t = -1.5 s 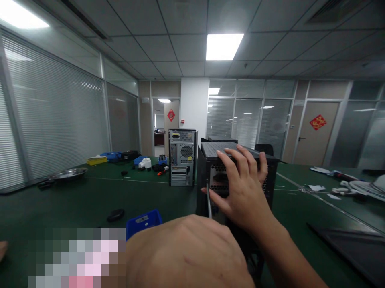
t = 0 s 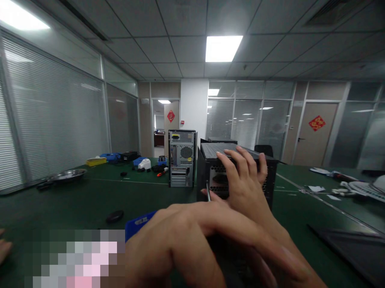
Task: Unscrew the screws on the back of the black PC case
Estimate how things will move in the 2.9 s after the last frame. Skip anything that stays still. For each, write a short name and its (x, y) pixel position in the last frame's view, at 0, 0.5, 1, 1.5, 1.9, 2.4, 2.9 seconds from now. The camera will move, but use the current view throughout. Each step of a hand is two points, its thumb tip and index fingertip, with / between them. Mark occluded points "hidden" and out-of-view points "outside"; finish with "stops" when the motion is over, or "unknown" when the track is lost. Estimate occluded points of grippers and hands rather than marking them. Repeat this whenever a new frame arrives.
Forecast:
red and black screwdriver: (209, 198) (222, 228) (238, 269) (218, 187) (222, 189) (230, 194) (182, 256)
right hand: (212, 184)/(220, 155) (212, 185)/(224, 155) (214, 184)/(217, 158) (216, 183)/(213, 164) (217, 184)/(215, 164) (218, 184)/(215, 165) (211, 185)/(210, 164)

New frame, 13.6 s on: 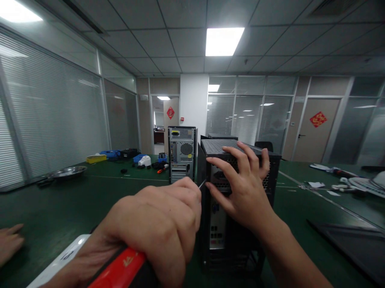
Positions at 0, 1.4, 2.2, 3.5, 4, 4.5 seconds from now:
red and black screwdriver: hidden (137, 261) (133, 265) (151, 233) (129, 258) (125, 257)

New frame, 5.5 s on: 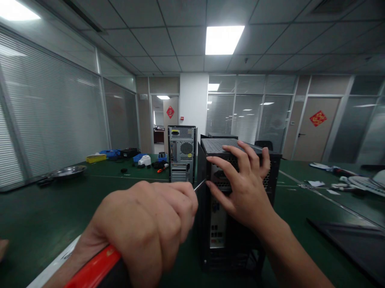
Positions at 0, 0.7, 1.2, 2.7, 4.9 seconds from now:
red and black screwdriver: (114, 260) (109, 255) (148, 239) (154, 253) hidden

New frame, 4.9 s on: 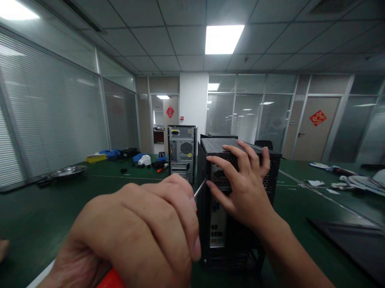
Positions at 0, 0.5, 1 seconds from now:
red and black screwdriver: hidden (165, 255) (159, 243)

